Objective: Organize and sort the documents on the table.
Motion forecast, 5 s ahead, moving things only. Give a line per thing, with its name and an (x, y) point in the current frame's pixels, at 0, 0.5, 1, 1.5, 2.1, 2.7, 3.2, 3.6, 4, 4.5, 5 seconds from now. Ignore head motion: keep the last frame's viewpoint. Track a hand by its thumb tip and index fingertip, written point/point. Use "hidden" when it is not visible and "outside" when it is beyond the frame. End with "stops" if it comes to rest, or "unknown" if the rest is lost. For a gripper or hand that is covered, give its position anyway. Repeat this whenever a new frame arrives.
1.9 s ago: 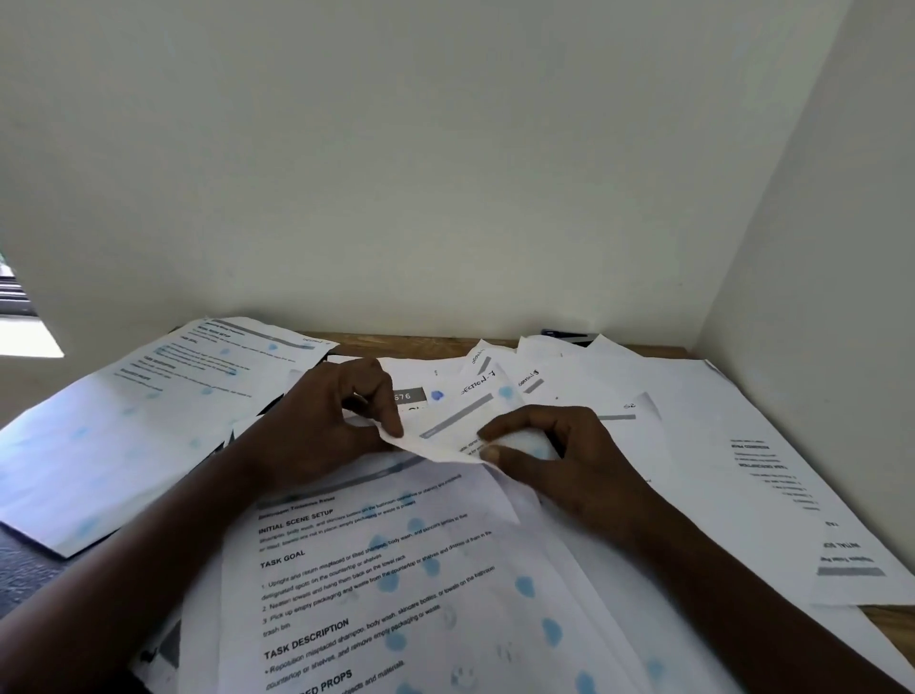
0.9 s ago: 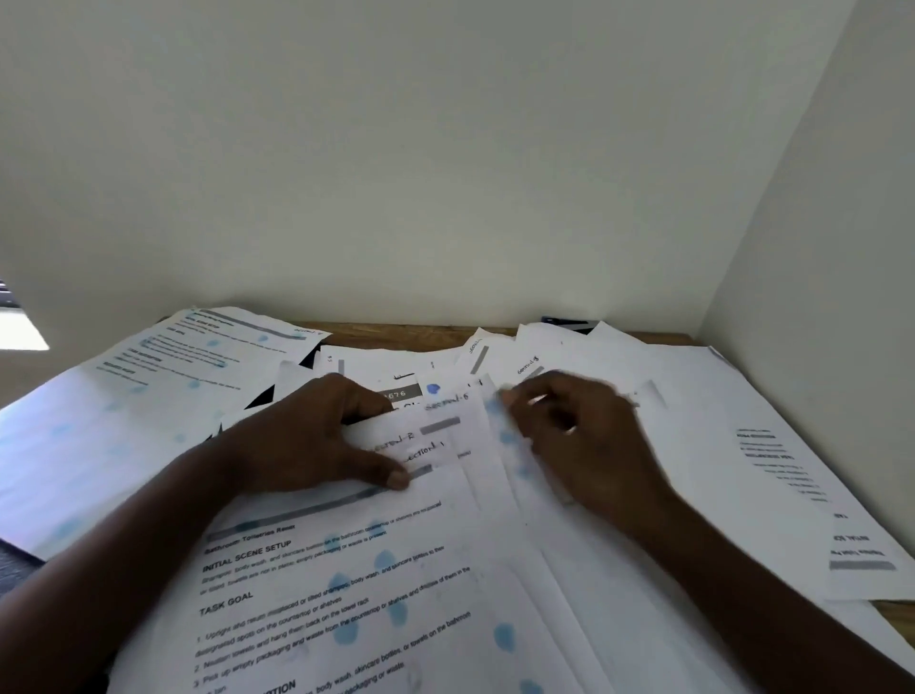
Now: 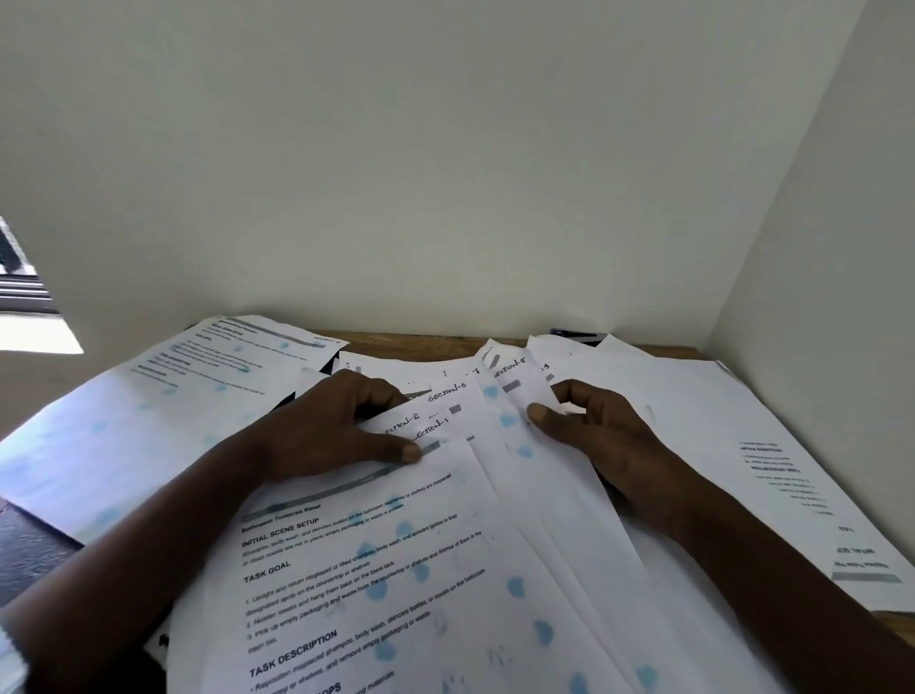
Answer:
stack of printed sheets with blue stamps: (422, 551) (417, 554) (404, 557) (406, 574) (402, 575) (345, 544) (348, 538) (349, 541) (355, 556) (339, 555) (339, 555)
short-text sheet marked section 3: hidden hidden hidden hidden hidden (543, 381) (550, 373) (544, 372) (552, 379) (565, 196) (337, 197)
left hand: (425, 447)/(411, 439) (422, 418)/(417, 421) (422, 447)/(425, 403) (428, 432)/(425, 396) (440, 490)/(435, 414) (359, 472)/(355, 427) (367, 468)/(357, 427) (371, 471)/(361, 428) (381, 469)/(383, 380) (400, 404)/(365, 280) (229, 254)/(234, 260)
right hand: (528, 407)/(527, 411) (511, 422)/(507, 432) (516, 416)/(507, 433) (491, 460)/(506, 442) (495, 455)/(496, 431) (542, 358)/(555, 360) (535, 388)/(571, 387) (536, 393)/(559, 386) (566, 350)/(582, 361) outside (453, 136)/(500, 89)

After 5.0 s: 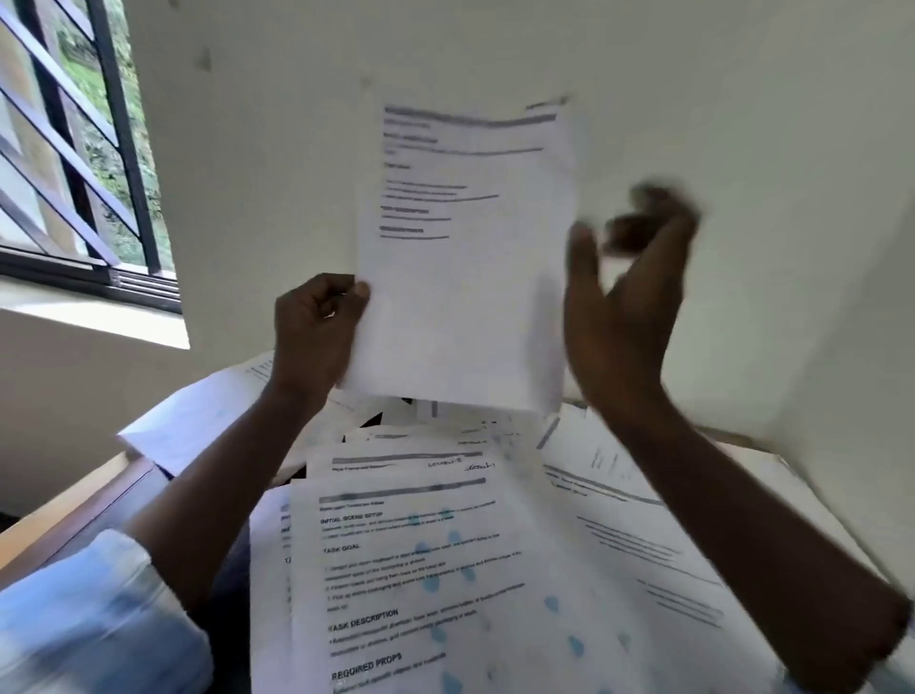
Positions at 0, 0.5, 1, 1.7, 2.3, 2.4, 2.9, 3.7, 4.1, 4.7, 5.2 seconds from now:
stack of printed sheets with blue stamps: (429, 580) (412, 581) (421, 589) (454, 611) outside outside (429, 627) (429, 597) (413, 592) (395, 602) (408, 605)
short-text sheet marked section 3: (460, 258) (428, 279) (420, 284) (243, 528) (227, 685) (225, 691) hidden hidden hidden hidden hidden
left hand: (365, 290)/(368, 295) (333, 302)/(338, 305) (326, 309)/(328, 308) (257, 486)/(227, 510) (254, 568)/(175, 584) (319, 506)/(274, 502) (445, 437)/(422, 441) (418, 453)/(383, 448) (430, 456)/(391, 447) (374, 486)/(393, 481) (389, 460)/(391, 456)
right hand: (583, 232)/(625, 202) (417, 493)/(456, 476) (426, 488)/(451, 469) (482, 429)/(493, 438) (436, 486)/(465, 428) (438, 482)/(468, 429) (467, 467)/(486, 409) (458, 481)/(464, 420) (443, 473)/(454, 449) (463, 475)/(451, 468) (474, 461)/(496, 441)

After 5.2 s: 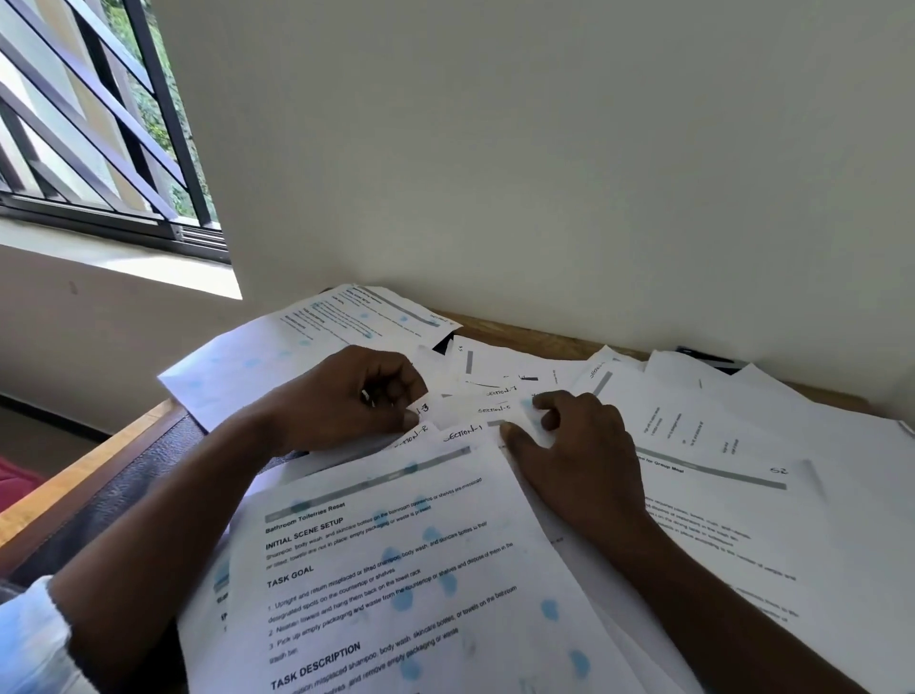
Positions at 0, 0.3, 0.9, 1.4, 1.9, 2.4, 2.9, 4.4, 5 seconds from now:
stack of printed sheets with blue stamps: (415, 572) (419, 560) (434, 550) (435, 550) (439, 545) (440, 546) (456, 499) (465, 511) (345, 508)
rice cooker cleaning instruction sheet: hidden hidden hidden hidden hidden hidden (675, 371) (895, 118) (526, 567)
left hand: (413, 415)/(412, 412) (425, 406)/(432, 396) (480, 430)/(418, 409) (473, 437)/(422, 420) (474, 466)/(435, 428) (479, 465)/(439, 433) (514, 413)/(482, 371) (510, 418)/(479, 378) (509, 389)/(483, 381)
right hand: (507, 418)/(535, 396) (512, 422)/(518, 432) (512, 421)/(527, 438) (574, 361)/(561, 381) (568, 392)/(589, 421) (611, 354)/(600, 385) (619, 398)/(659, 393) outside (602, 457)/(610, 458)

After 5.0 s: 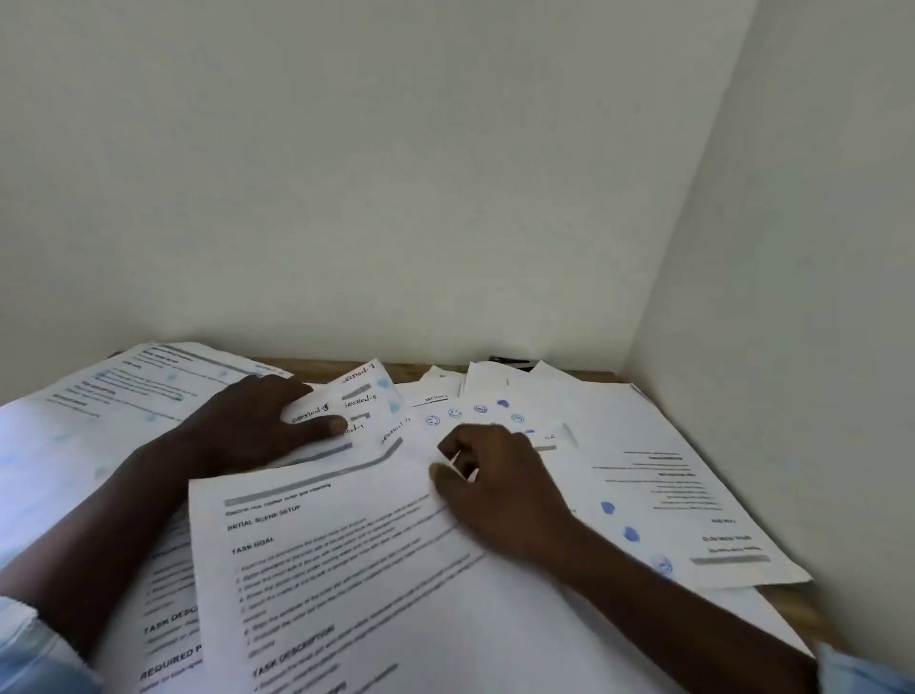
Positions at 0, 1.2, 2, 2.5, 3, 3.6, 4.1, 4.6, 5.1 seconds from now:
stack of printed sheets with blue stamps: (172, 601) (153, 608) (149, 593) (197, 593) (308, 563) (276, 554) (278, 566) (294, 587) (296, 588)
rice cooker cleaning instruction sheet: (386, 587) (354, 562) (354, 562) (395, 567) (540, 514) (538, 422) (468, 526) (484, 565) (490, 591)
left hand: (345, 422)/(321, 420) (352, 432)/(303, 424) (352, 445)/(306, 425) (351, 439)/(324, 401) (365, 446)/(329, 408) (265, 381)/(270, 379) (315, 440)/(316, 427) (348, 474)/(339, 419) (352, 475)/(309, 416)
right hand: (435, 462)/(443, 461) (466, 397)/(485, 425) (448, 392)/(460, 368) (427, 455)/(441, 445) (557, 387)/(562, 405) (454, 258)/(471, 273) (337, 391)/(341, 400) (370, 436)/(367, 414) (368, 481)/(415, 445)

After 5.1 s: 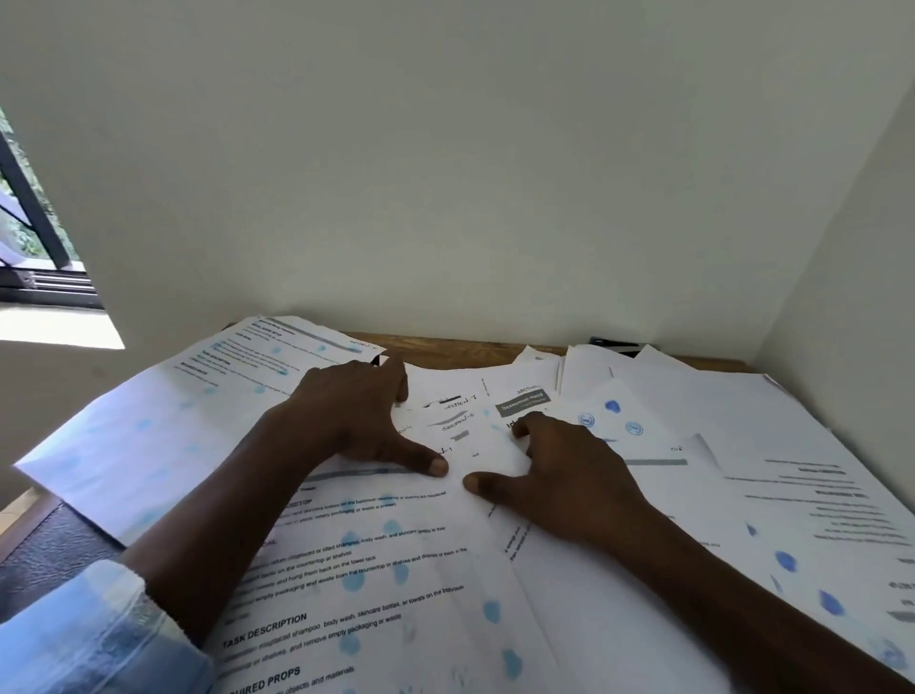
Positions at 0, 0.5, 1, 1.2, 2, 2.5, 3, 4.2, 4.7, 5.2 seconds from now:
stack of printed sheets with blue stamps: (393, 572) (395, 559) (384, 552) (385, 546) (393, 552) (382, 575) (385, 591) (453, 531) stops
rice cooker cleaning instruction sheet: (600, 608) (602, 612) (567, 641) (580, 607) (601, 611) (570, 646) (577, 667) (615, 645) (622, 649) (620, 654)
printed sheet with a curled corner: (801, 479) (801, 479) (801, 479) (801, 479) (801, 479) (801, 479) (801, 479) (777, 313) (747, 279) (620, 325)
left hand: (448, 463)/(403, 396) (440, 425)/(389, 394) (404, 340)/(413, 383) (410, 344)/(414, 390) (435, 467)/(451, 406) (441, 421)/(418, 399) (452, 411)/(429, 393) (566, 431)/(525, 409) (570, 420)/(509, 428) (565, 406)/(505, 403)
right hand: (465, 471)/(512, 434) (465, 481)/(514, 417) (474, 499)/(484, 489) (468, 473)/(489, 442) (484, 437)/(493, 429) (490, 418)/(504, 410) (622, 412)/(626, 405) outside outside (730, 346)/(736, 327)

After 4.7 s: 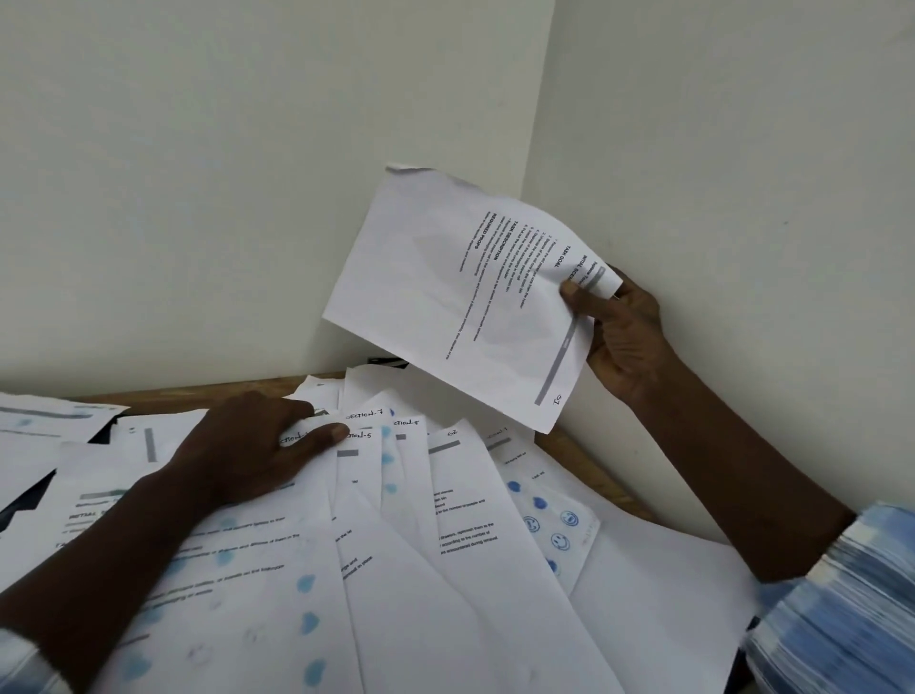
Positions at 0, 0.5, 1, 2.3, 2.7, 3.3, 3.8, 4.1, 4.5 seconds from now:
stack of printed sheets with blue stamps: (243, 565) (239, 570) (249, 587) (239, 569) (243, 575) (253, 566) (258, 568) (264, 537) (270, 520)
rice cooker cleaning instruction sheet: (407, 601) (406, 606) (411, 609) (402, 595) (405, 596) (397, 580) (402, 581) (384, 551) (361, 527)
printed sheet with a curled corner: (465, 293) (388, 342) (403, 357) (396, 369) stops
towel folding instruction sheet: hidden hidden hidden hidden hidden (496, 396) (493, 326) (464, 230) (454, 164)
left hand: (340, 424)/(288, 449) (332, 412)/(281, 427) (343, 428)/(286, 438) (335, 419)/(278, 437) (335, 419)/(280, 435) (338, 425)/(277, 439) (337, 425)/(278, 438) (338, 426)/(288, 437) (339, 426)/(283, 431)
right hand: (558, 293)/(566, 269) (460, 343)/(460, 328) (492, 400)/(517, 372) unknown

